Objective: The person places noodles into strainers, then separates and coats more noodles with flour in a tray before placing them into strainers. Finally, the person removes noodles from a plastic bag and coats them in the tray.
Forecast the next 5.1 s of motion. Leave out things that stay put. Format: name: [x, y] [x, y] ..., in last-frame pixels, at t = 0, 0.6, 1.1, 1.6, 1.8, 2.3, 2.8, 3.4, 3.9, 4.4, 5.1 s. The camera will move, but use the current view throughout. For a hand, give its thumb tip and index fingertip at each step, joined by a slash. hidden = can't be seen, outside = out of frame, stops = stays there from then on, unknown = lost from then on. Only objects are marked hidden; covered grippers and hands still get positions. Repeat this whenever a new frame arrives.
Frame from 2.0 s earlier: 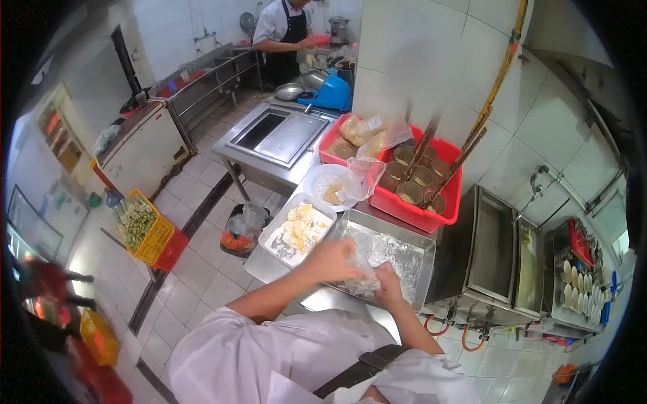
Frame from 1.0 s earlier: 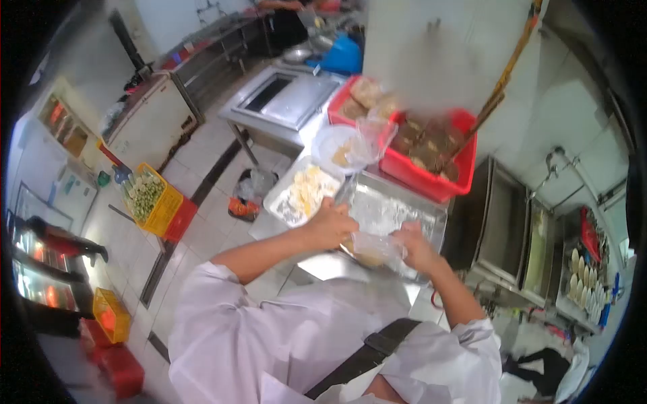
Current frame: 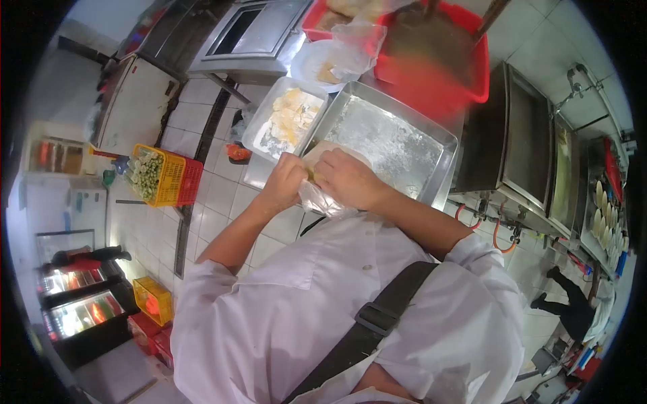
clear plastic noodle bag: [321, 187] [347, 155] [355, 150] [360, 160] [358, 162] [358, 156] [376, 156] [365, 161] [357, 144] [361, 151] [336, 165]
yellow noodle bundle: hidden hidden hidden hidden hidden [382, 129] [390, 107] [448, 128] [426, 142] stops
yellow noodle bundle: hidden hidden hidden hidden hidden hidden [393, 139] [412, 154] [406, 152] [369, 109] [369, 109]
yellow noodle bundle: hidden hidden hidden hidden hidden hidden [365, 132] [354, 139] [341, 119] [338, 127] [332, 146]
left hand: [313, 184]/[309, 178] [335, 137]/[332, 120] [344, 128]/[347, 113] [352, 138]/[360, 128] [352, 135]/[358, 128] [349, 134]/[352, 118] [361, 143]/[365, 119] [353, 148]/[357, 129] [349, 128]/[344, 114] [346, 136]/[339, 120] [327, 133]/[324, 129]
right hand: [322, 181]/[320, 168] [360, 141]/[358, 123] [366, 138]/[366, 118] [379, 152]/[376, 127] [377, 153]/[376, 128] [374, 147]/[378, 122] [390, 123]/[385, 97] [467, 121]/[462, 110] [401, 178]/[409, 162] [399, 174]/[400, 149] [345, 155]/[326, 138]

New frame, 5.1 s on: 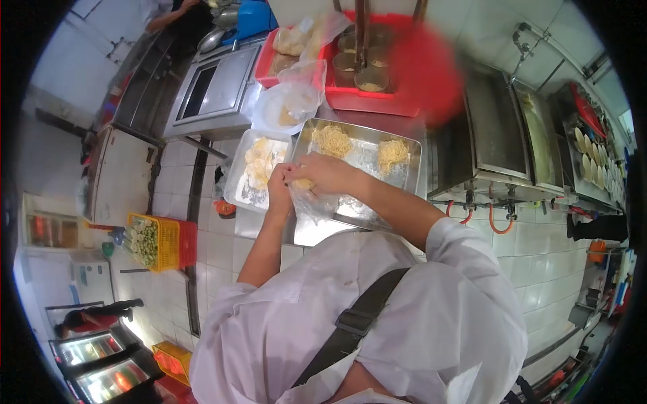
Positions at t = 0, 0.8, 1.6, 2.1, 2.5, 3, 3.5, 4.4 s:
clear plastic noodle bag: [312, 200] [324, 156] [303, 39] [298, 45] stops
yellow noodle bundle: [302, 185] hidden hidden [332, 184] [345, 203] [348, 197] [349, 185] [340, 190]
left hand: [296, 174]/[292, 171] [304, 152]/[303, 142] [290, 34]/[288, 28] [341, 152]/[344, 134] [348, 207]/[350, 190] [346, 198]/[339, 184] [349, 177]/[344, 171] [341, 183]/[345, 173]
right hand: [315, 190]/[294, 179] [379, 210]/[377, 189] [374, 209]/[382, 193] [343, 185]/[348, 176] [385, 164]/[382, 146] [397, 165]/[392, 151] [353, 184]/[354, 171] [346, 179]/[350, 173]

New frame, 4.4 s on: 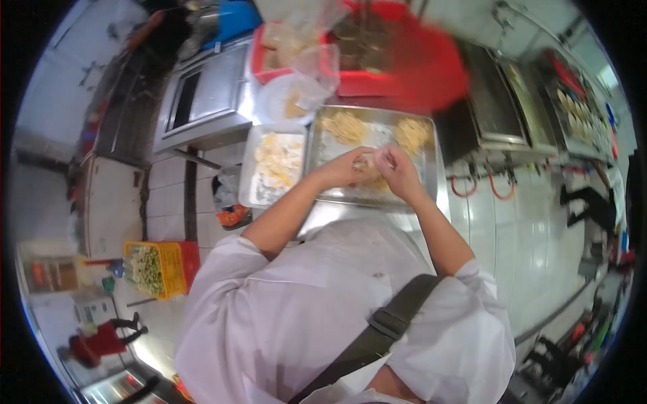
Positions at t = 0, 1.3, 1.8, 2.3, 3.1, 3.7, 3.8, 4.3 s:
yellow noodle bundle: [370, 172] [376, 175] [369, 175] [367, 183] [375, 179] [366, 180] [371, 180] [380, 192]
left hand: [371, 165]/[371, 155] [354, 158]/[345, 152] [351, 165]/[347, 148] [360, 181]/[360, 165] [367, 179]/[368, 171] [362, 182]/[362, 175] [367, 179]/[370, 169] [356, 165]/[357, 155]
right hand: [377, 159]/[379, 153] [400, 175]/[401, 161] [404, 166]/[396, 151] [383, 172]/[384, 161] [376, 180]/[374, 171] [384, 195]/[383, 183] [381, 194]/[381, 178] [385, 162]/[379, 149]

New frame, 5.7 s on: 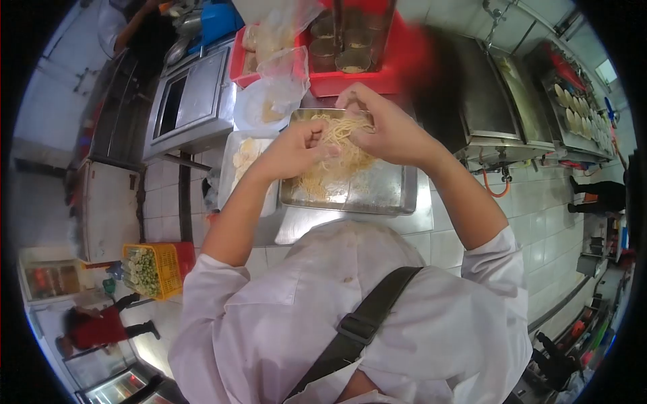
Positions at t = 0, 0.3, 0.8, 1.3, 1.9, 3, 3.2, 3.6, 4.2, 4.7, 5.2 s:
yellow noodle bundle: [339, 146] [330, 144] [349, 170] [349, 177] [329, 127] [338, 174] [334, 163] [344, 183] [326, 163] [310, 123] [323, 177]
left hand: [337, 152]/[336, 139] [309, 115]/[300, 114] [325, 174]/[329, 161] [320, 175]/[322, 162] [301, 100]/[318, 88] [314, 143]/[308, 135] [329, 112]/[322, 104] [316, 132]/[311, 103] [299, 149]/[311, 135] [263, 66]/[275, 44] [308, 160]/[309, 149]
right hand: [357, 135]/[347, 112] [378, 144]/[373, 128] [366, 167]/[365, 157] [369, 198]/[375, 192] [354, 181]/[355, 169] [358, 170]/[348, 151] [332, 168]/[334, 137] [353, 164]/[350, 157] [355, 183]/[361, 172] [339, 162]/[332, 152] [336, 173]/[337, 164]

